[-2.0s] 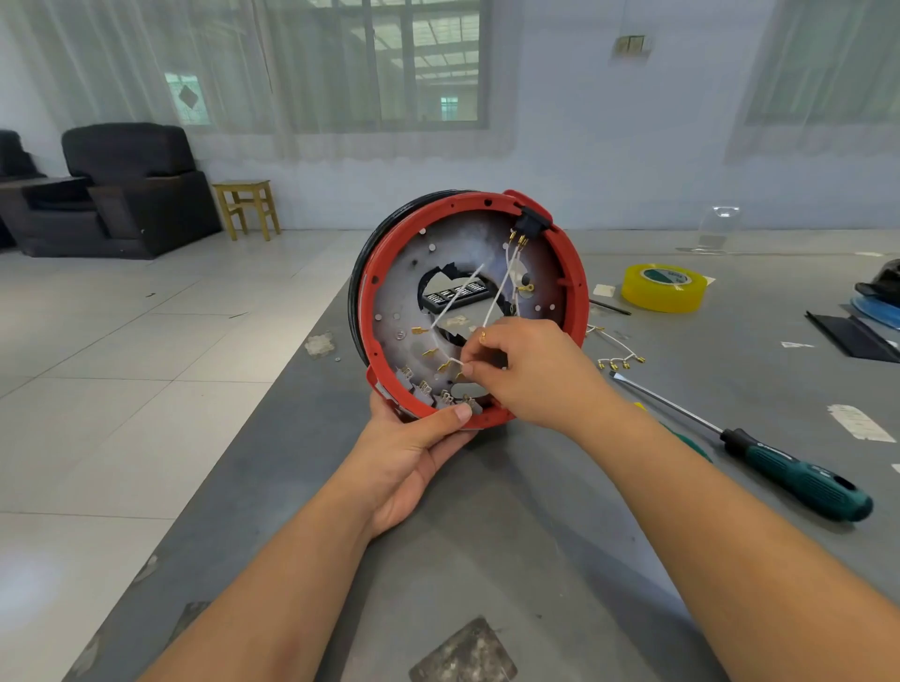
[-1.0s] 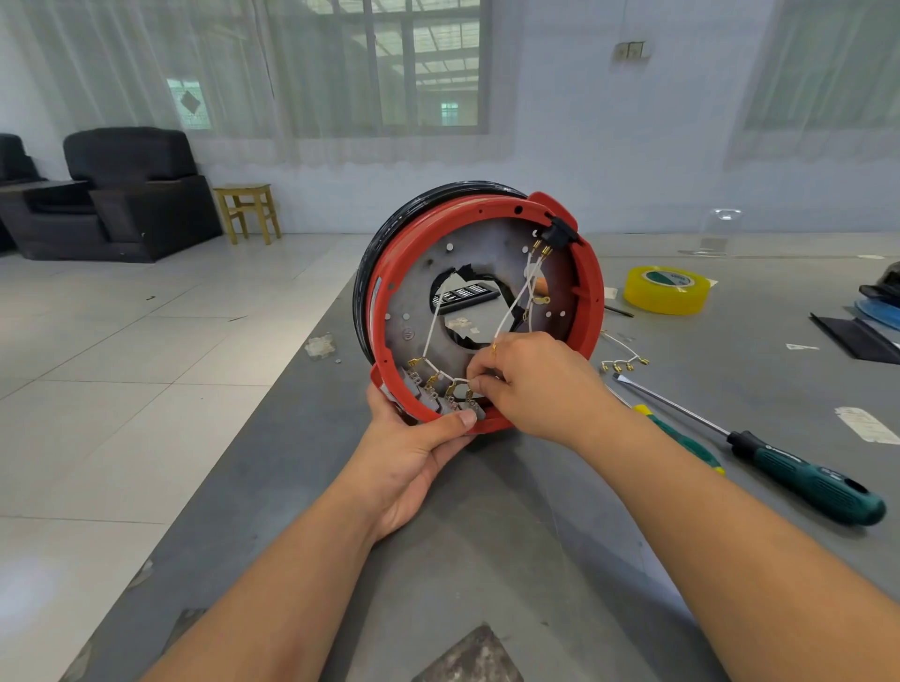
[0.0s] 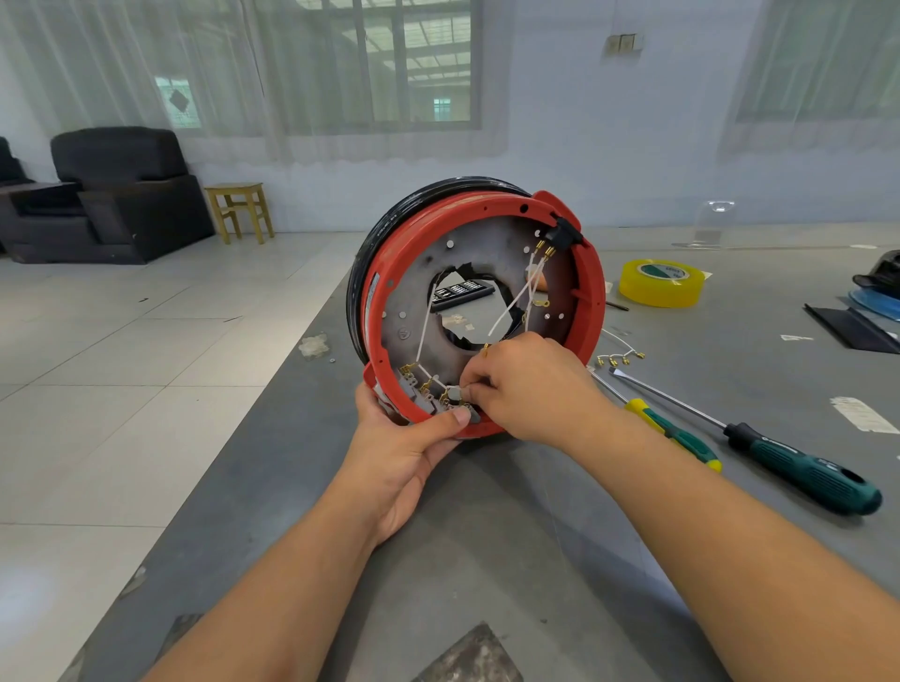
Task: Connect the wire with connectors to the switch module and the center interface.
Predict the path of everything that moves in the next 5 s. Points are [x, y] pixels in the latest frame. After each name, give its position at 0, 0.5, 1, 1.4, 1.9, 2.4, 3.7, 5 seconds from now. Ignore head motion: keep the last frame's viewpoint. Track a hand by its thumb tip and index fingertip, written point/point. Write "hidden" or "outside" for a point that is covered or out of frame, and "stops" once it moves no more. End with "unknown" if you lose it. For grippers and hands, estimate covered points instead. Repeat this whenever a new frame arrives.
round red and black appliance housing: [477, 307] [487, 315] [480, 312] [488, 310] stops
white wire with brass connectors: [419, 363] [426, 354] [422, 359] [435, 354] [452, 343] [448, 351] [433, 357] [432, 360]
left hand: [471, 424]/[416, 364] [472, 418]/[427, 366] [471, 423]/[426, 370] [475, 427]/[430, 371] [475, 424]/[428, 369] [478, 424]/[432, 369] [463, 420]/[449, 383] [466, 424]/[414, 359]
right hand: [464, 377]/[456, 380] [469, 380]/[467, 384] [455, 381]/[447, 378] [455, 379]/[455, 386] [459, 372]/[469, 382] [461, 372]/[459, 377] [457, 370]/[452, 373] [443, 380]/[440, 376]

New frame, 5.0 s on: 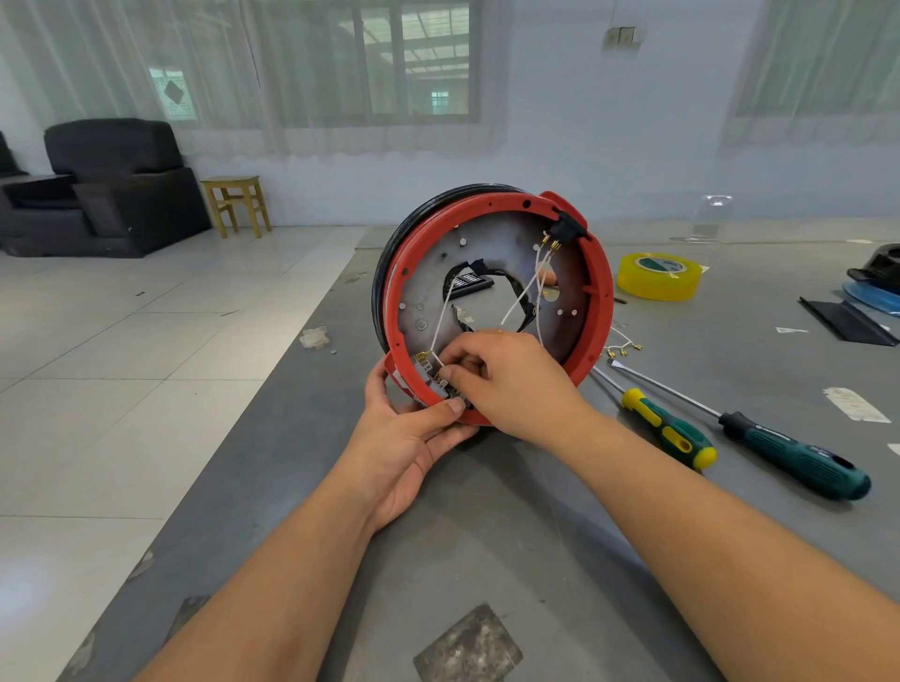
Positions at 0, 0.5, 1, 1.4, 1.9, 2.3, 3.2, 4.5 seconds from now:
left hand: [466, 413]/[415, 350] [451, 398]/[431, 362] [445, 408]/[434, 382] [447, 408]/[432, 381] [445, 410]/[432, 383] [445, 410]/[433, 385] [450, 410]/[441, 379] [449, 411]/[432, 381]
right hand: [444, 369]/[441, 366] [445, 372]/[442, 378] [447, 372]/[446, 376] [451, 369]/[450, 371] [449, 369]/[448, 374] [447, 373]/[444, 374] [432, 338]/[438, 334] [474, 353]/[472, 349]

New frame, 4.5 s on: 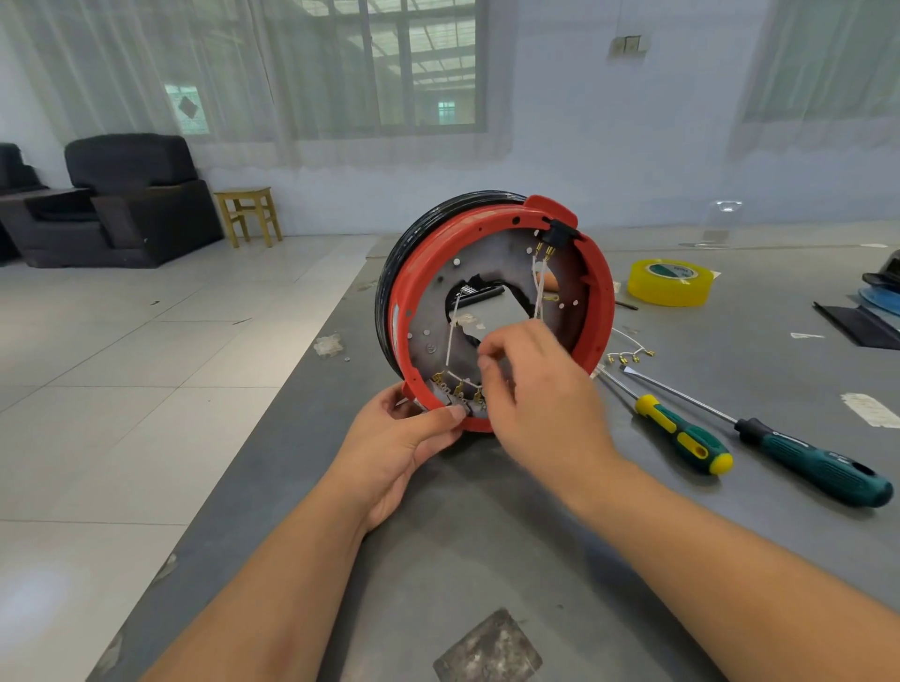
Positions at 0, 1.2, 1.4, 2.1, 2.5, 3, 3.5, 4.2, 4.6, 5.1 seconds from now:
left hand: [464, 417]/[447, 387] [469, 425]/[450, 386] [469, 425]/[449, 385] [467, 426]/[449, 387] [467, 427]/[447, 387] [467, 427]/[452, 389] [458, 419]/[444, 383] [471, 417]/[434, 380] [476, 414]/[433, 378] [457, 404]/[421, 380]
right hand: [489, 359]/[487, 356] [459, 370]/[459, 379] [464, 371]/[463, 381] [462, 365]/[461, 373] [462, 366]/[463, 374] [462, 369]/[459, 373] [463, 369]/[466, 380] [463, 367]/[460, 371] [463, 369]/[461, 373] [449, 416]/[450, 362]

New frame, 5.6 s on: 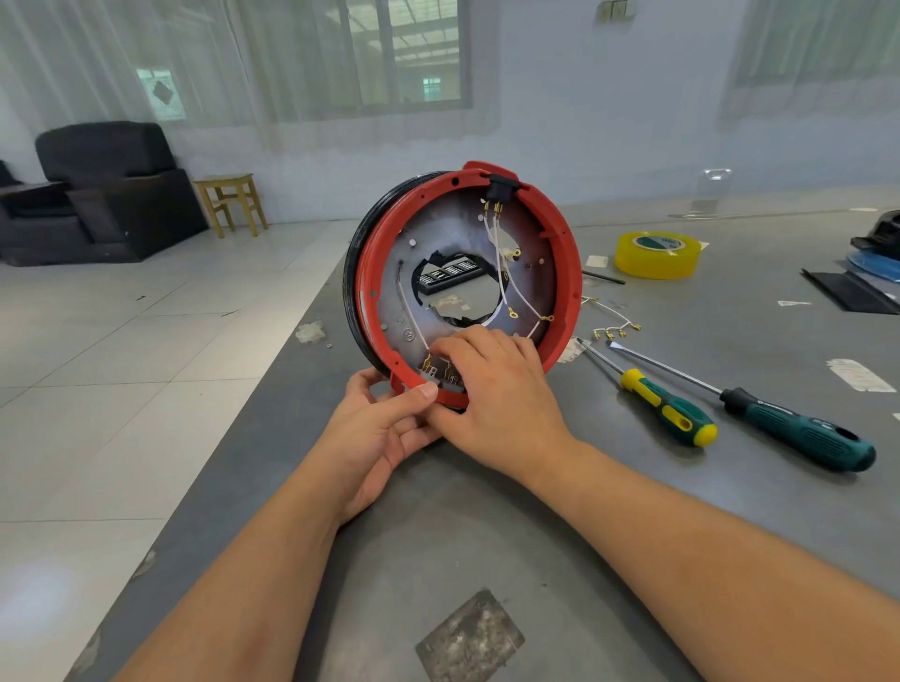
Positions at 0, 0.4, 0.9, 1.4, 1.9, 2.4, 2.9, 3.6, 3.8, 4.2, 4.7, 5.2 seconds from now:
round red and black appliance housing: [463, 285] [461, 285] [462, 279] [481, 288] [474, 287] [470, 289] [470, 286] [473, 285] [472, 286] [475, 285] [461, 286] [464, 285]
white wire with brass connectors: [427, 346] [425, 345] [424, 345] [434, 348] [432, 355] [423, 364] stops
left hand: [439, 394]/[405, 362] [431, 389]/[405, 363] [430, 389]/[405, 360] [434, 392]/[420, 356] [430, 376]/[425, 369] [417, 393]/[420, 389] [414, 392]/[417, 390] [412, 387]/[416, 387] [414, 388]/[417, 386] [412, 386]/[413, 384] [409, 384]/[408, 380] [406, 386]/[403, 374]
right hand: [429, 398]/[437, 354] [428, 396]/[435, 357] [428, 391]/[431, 350] [435, 351]/[435, 349] [435, 359]/[436, 360] [428, 365]/[426, 369] [431, 362]/[430, 365] [430, 358]/[432, 365] [431, 359]/[431, 364] [431, 364]/[430, 365] [462, 377]/[450, 364] [444, 361]/[440, 362]

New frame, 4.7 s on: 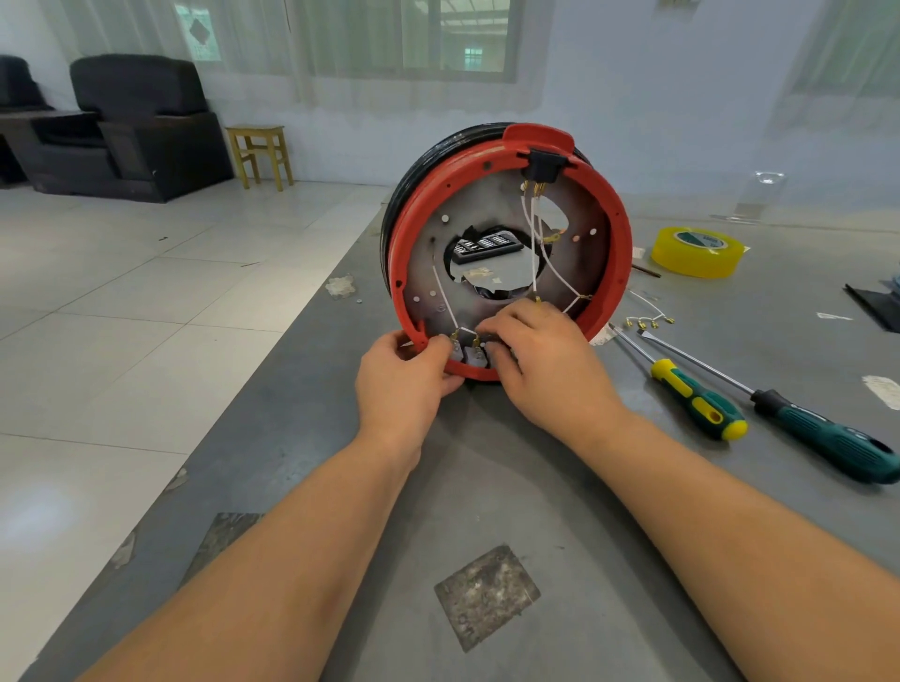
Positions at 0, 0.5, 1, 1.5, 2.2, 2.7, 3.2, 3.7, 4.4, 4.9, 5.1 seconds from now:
round red and black appliance housing: [506, 253] [510, 253] [507, 252] [495, 251] [491, 251] [482, 248] [480, 250] [456, 272] [459, 340] stops
left hand: [441, 345]/[441, 341] [439, 346]/[436, 335] [437, 346]/[439, 335] [426, 333]/[426, 328] [420, 335]/[427, 331] [416, 327]/[422, 326] [418, 325]/[385, 304] [403, 310]/[346, 266] [408, 308]/[362, 319] [466, 350]/[477, 342] [466, 353]/[476, 335]
right hand: [496, 344]/[485, 330] [481, 325]/[476, 327] [491, 331]/[480, 327] [517, 340]/[491, 329] [504, 344]/[482, 326] [500, 366]/[488, 309] [479, 385]/[483, 330] [490, 362]/[493, 332] [503, 364]/[493, 325] [507, 356]/[499, 332] [493, 362]/[487, 337]

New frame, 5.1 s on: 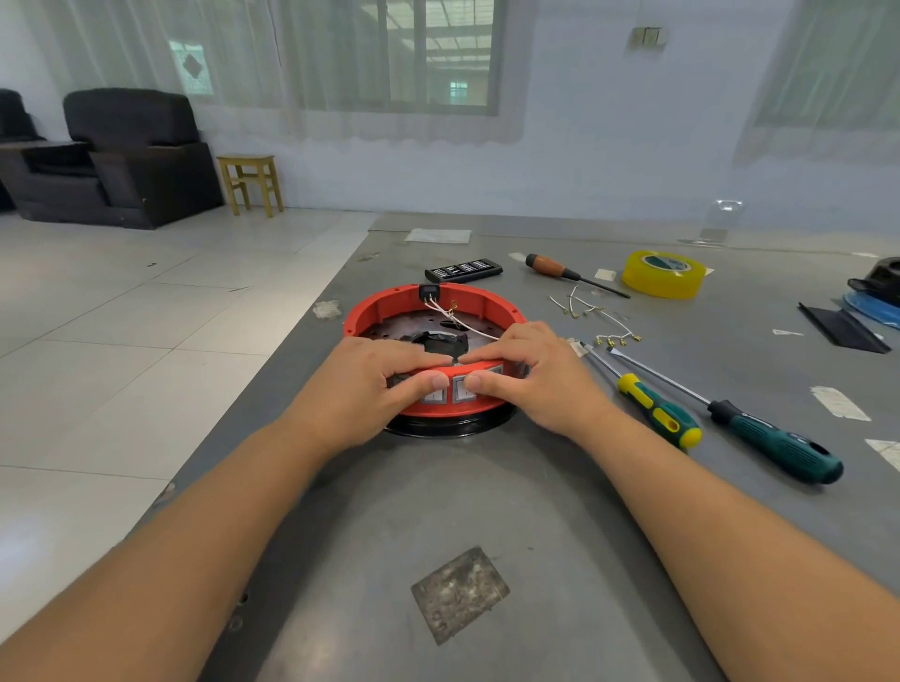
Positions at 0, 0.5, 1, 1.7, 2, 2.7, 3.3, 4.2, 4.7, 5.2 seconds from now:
round red and black appliance housing: [436, 359] [438, 357] [438, 358] [432, 335] [428, 330] [429, 329] [429, 333] [428, 340] [430, 304] [430, 271]
white wire with brass connectors: [570, 302] [570, 302] [570, 302] [570, 302] [553, 297] [536, 307] [534, 311] [531, 329] [526, 328] [524, 341]
left hand: [442, 370]/[452, 353] [422, 368]/[427, 352] [434, 370]/[437, 353] [473, 366]/[458, 362] [473, 358]/[458, 353] [474, 358]/[463, 352] [473, 359]/[462, 350] [384, 321]/[333, 339] [394, 321]/[352, 299] [390, 350]/[345, 281]
right hand: [467, 378]/[462, 355] [480, 372]/[470, 352] [478, 372]/[472, 348] [547, 320]/[536, 314] [564, 310]/[564, 310] [537, 335]/[527, 332] [538, 326]/[538, 319] [524, 342]/[517, 345] [521, 334]/[513, 339] [515, 336]/[510, 340]

